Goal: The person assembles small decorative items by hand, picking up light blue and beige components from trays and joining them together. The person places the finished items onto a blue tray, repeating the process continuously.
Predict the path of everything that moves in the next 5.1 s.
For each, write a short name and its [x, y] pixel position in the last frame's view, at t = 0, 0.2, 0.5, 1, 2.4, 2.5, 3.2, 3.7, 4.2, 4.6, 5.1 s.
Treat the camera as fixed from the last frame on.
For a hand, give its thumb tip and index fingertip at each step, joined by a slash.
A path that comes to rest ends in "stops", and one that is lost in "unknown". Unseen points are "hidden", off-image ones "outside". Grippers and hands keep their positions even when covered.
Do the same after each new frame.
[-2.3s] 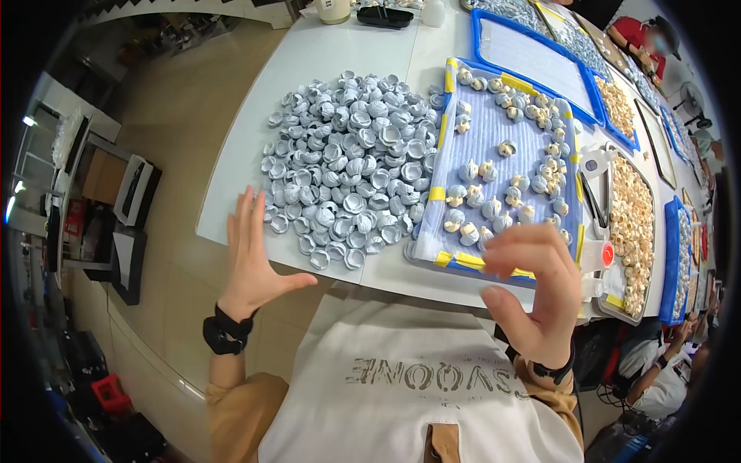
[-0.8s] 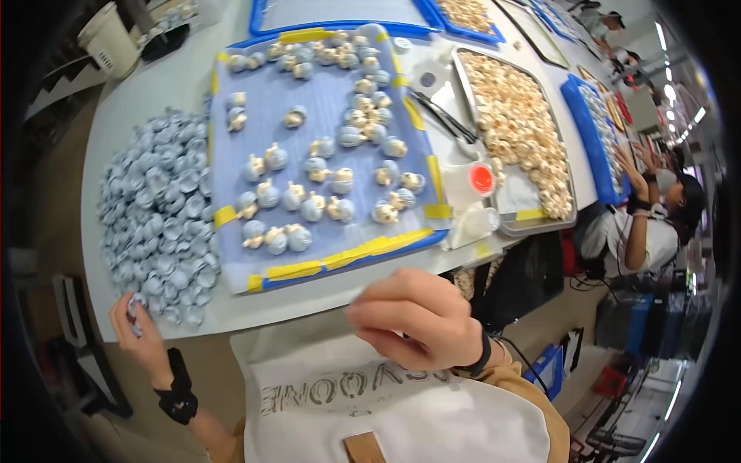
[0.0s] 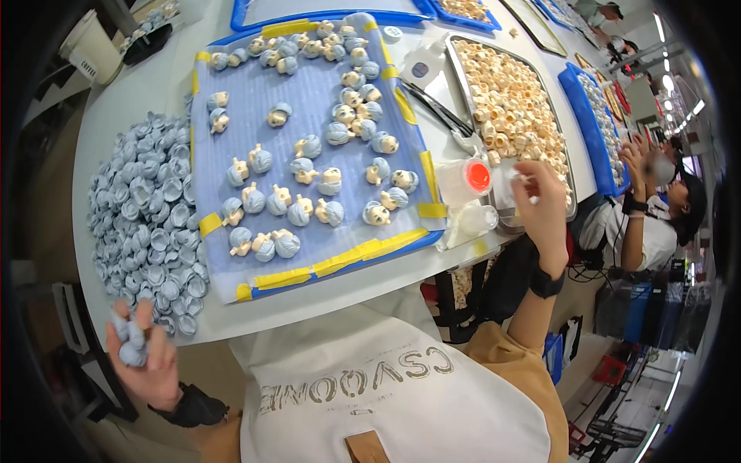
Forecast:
bunch of light blue doll hair shells: [131, 340] [190, 308] [224, 307] [282, 320] [328, 297] [331, 297] [330, 337] [236, 300] [287, 304] [298, 314] [305, 313]
beige doll head: hidden [532, 189] [537, 202] [490, 180] [347, 296] [350, 295] [357, 286] hidden hidden hidden hidden
left hand: [109, 321]/[120, 303] [154, 278]/[191, 267] [188, 277]/[232, 293] [259, 296]/[306, 317] [292, 268]/[366, 275] [299, 271]/[365, 281] [308, 302]/[353, 306] [243, 310]/[242, 266] [316, 321]/[308, 278] [325, 329]/[322, 292] [304, 313]/[325, 292]
right hand: [517, 183]/[517, 166] [530, 195]/[538, 174] [526, 213]/[540, 187] [493, 187]/[495, 168] [355, 306]/[358, 285] [357, 304]/[360, 282] [355, 297]/[361, 254] [537, 188]/[546, 169] [538, 169]/[547, 149] [502, 148]/[502, 115] [487, 169]/[487, 134]

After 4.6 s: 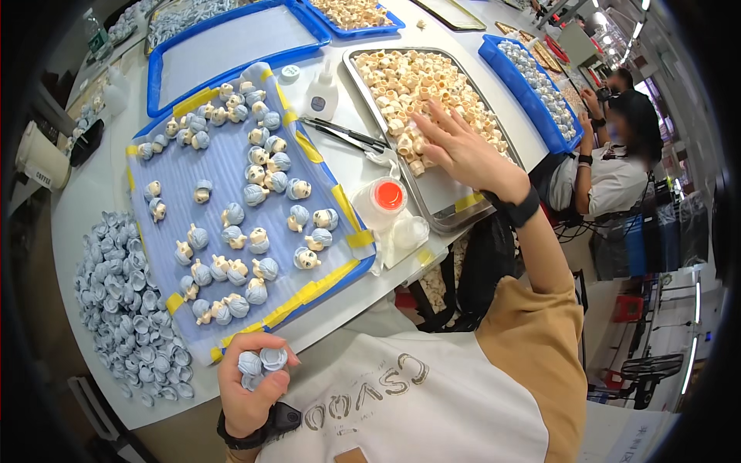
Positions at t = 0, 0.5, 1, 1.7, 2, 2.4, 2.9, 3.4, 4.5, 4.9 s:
bunch of light blue doll hair shells: [261, 366] [266, 364] [266, 358] [258, 365] [262, 363] [266, 363] [278, 371] [264, 364] [271, 359] [268, 357]
beige doll head: hidden hidden hidden hidden hidden hidden [303, 362] [294, 361] [408, 193] [413, 197]
left hand: [286, 374]/[277, 342] [261, 365]/[281, 341] [276, 364]/[277, 333] [270, 371]/[269, 340] [280, 372]/[273, 339] [288, 373]/[279, 341] [300, 374]/[304, 341] [269, 362]/[278, 339] [286, 369]/[284, 334] [289, 369]/[275, 328]
right hand: [425, 149]/[418, 115] [415, 175]/[405, 141] [419, 86]/[414, 67] [444, 112]/[448, 91] [445, 143]/[440, 121] [457, 126]/[460, 117] [312, 377]/[292, 351] [313, 363]/[289, 345] [407, 198]/[408, 181] [417, 210]/[419, 191]

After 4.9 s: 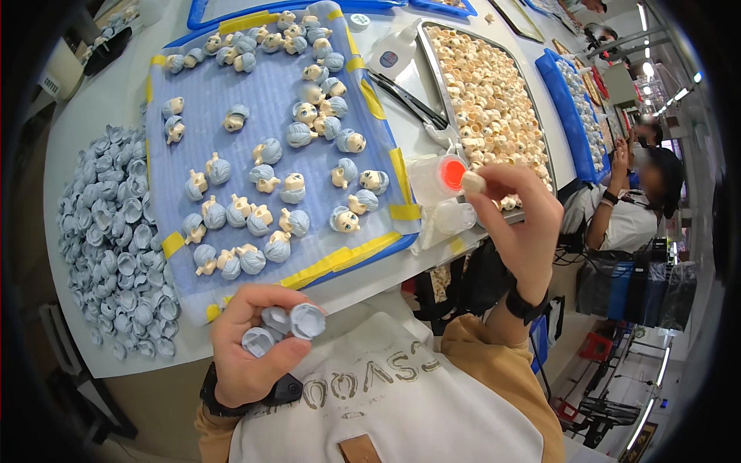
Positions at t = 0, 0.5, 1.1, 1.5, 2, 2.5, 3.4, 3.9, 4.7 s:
bunch of light blue doll hair shells: [282, 328] [286, 342] [263, 332] [263, 333] [286, 314] [295, 327] [298, 329] [291, 331] [284, 333]
beige doll head: [472, 183] [342, 337] [328, 316] [312, 225] stops
beige doll head: hidden hidden hidden hidden [531, 141] [503, 181] [477, 188] [344, 326] [329, 332]
left hand: [307, 346]/[297, 294] [331, 358]/[319, 316] [272, 323]/[280, 311] [271, 341]/[283, 297] [298, 326]/[305, 276] [302, 334]/[313, 303] [332, 358]/[307, 304] [342, 356]/[319, 305] [329, 353]/[314, 314]
right hand: [474, 198]/[485, 179] [358, 345]/[350, 320] [329, 317]/[326, 278] [526, 160]/[532, 142] [526, 153]/[539, 141] [499, 198]/[506, 168] [476, 205]/[488, 182] [361, 339]/[354, 316] [340, 346]/[332, 311]

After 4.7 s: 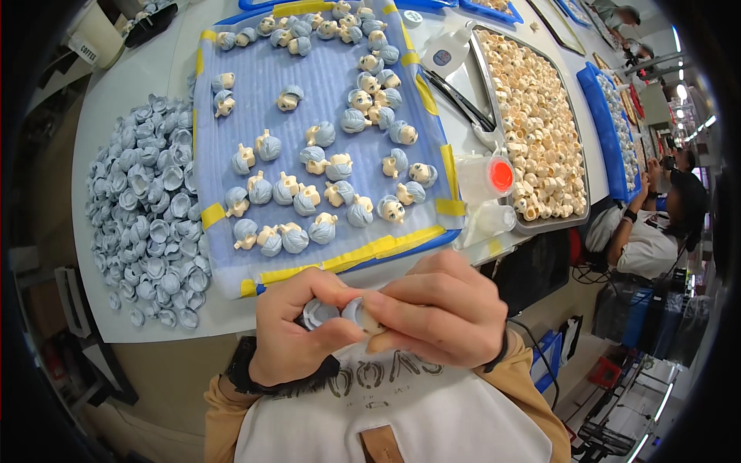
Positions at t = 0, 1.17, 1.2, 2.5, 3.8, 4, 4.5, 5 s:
bunch of light blue doll hair shells: [323, 314] [328, 311] [329, 312] [343, 310] [319, 337] [296, 310] [360, 294] [384, 331]
beige doll head: [369, 317] [372, 209] stops
beige doll head: hidden [552, 183] [552, 179] [512, 185] [396, 181] [376, 181] stops
left hand: [367, 338]/[355, 298] [316, 323]/[342, 276] [316, 324]/[346, 281] [365, 334]/[347, 285] [293, 332]/[322, 305] [271, 295]/[320, 295] [342, 303]/[366, 268] [374, 329]/[405, 307]
right hand: [378, 332]/[379, 295] [554, 190]/[560, 178] [556, 189]/[563, 179] [518, 194]/[525, 175] [370, 252]/[362, 199] [555, 194]/[560, 179] [554, 185]/[561, 179] [411, 349]/[411, 330]

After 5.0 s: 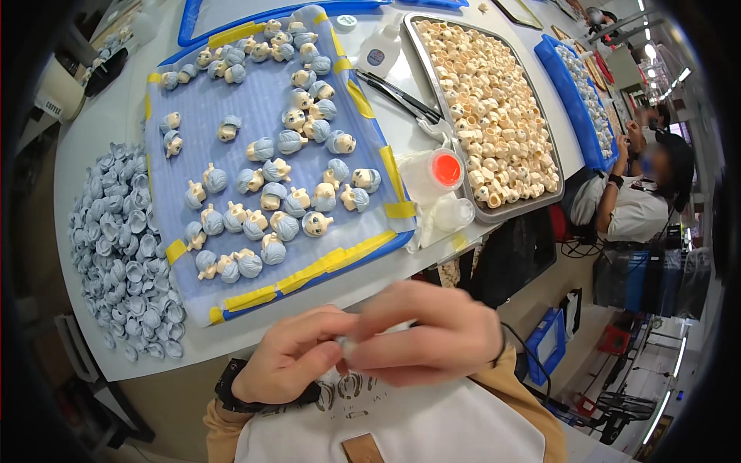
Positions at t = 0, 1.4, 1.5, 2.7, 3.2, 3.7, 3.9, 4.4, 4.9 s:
bunch of light blue doll hair shells: [345, 345] [318, 326] [318, 323] [314, 319] hidden hidden hidden hidden hidden
beige doll head: hidden [464, 171] [465, 173] [322, 315] [341, 226] stops
bunch of light blue doll hair shells: hidden hidden hidden hidden hidden [142, 347] [139, 350] [134, 345] [124, 355]
left hand: [333, 344]/[364, 319] [319, 352]/[313, 299] [319, 350]/[313, 297] [307, 331]/[287, 264] [163, 357]/[104, 356] [163, 346]/[115, 342] [155, 347]/[115, 340] [142, 346]/[118, 334] [120, 344]/[118, 339]
right hand: [370, 361]/[358, 346] [462, 183]/[470, 163] [464, 183]/[472, 162] [328, 334]/[328, 291] [360, 258]/[349, 197] [363, 262]/[349, 212] [361, 262]/[348, 216] [361, 267]/[343, 227] [370, 288]/[358, 261]

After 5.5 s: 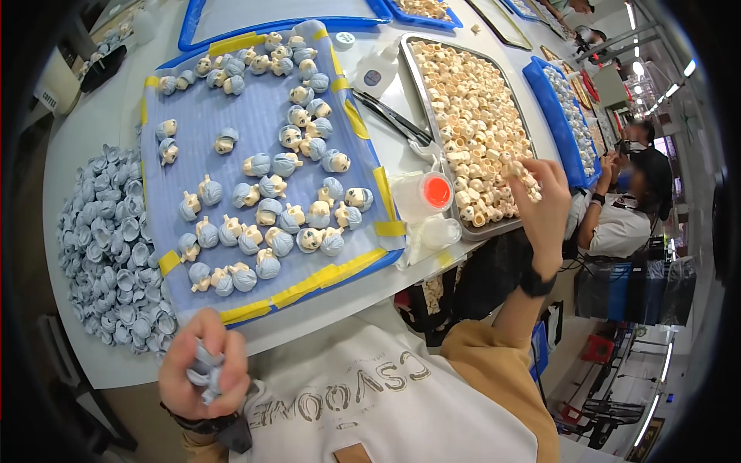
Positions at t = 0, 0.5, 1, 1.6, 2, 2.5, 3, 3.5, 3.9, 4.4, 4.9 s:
bunch of light blue doll hair shells: [206, 370] [266, 361] [264, 357] [266, 351] [262, 350] [273, 350] [274, 344] [290, 330] [264, 339] [231, 368] [226, 363]
beige doll head: [515, 169] [295, 350] [479, 223] [449, 191] [443, 191] [461, 190] [444, 193] [298, 187] [298, 187] [298, 187] [301, 181]
left hand: [178, 331]/[210, 350] [307, 373]/[296, 350] [278, 364]/[277, 312] [281, 370]/[276, 321] [282, 366]/[275, 315] [294, 365]/[282, 314] [269, 350]/[282, 310] [299, 341]/[301, 298] [269, 351]/[274, 306] [232, 386]/[245, 336] [227, 382]/[241, 333]
right hand: [514, 182]/[524, 168] [323, 368]/[306, 355] [470, 243]/[479, 211] [456, 202]/[456, 183] [455, 202]/[456, 186] [463, 202]/[471, 185] [455, 203]/[459, 186] [466, 202]/[472, 197] [397, 247]/[400, 232] [314, 194]/[334, 181] [325, 191]/[335, 188]

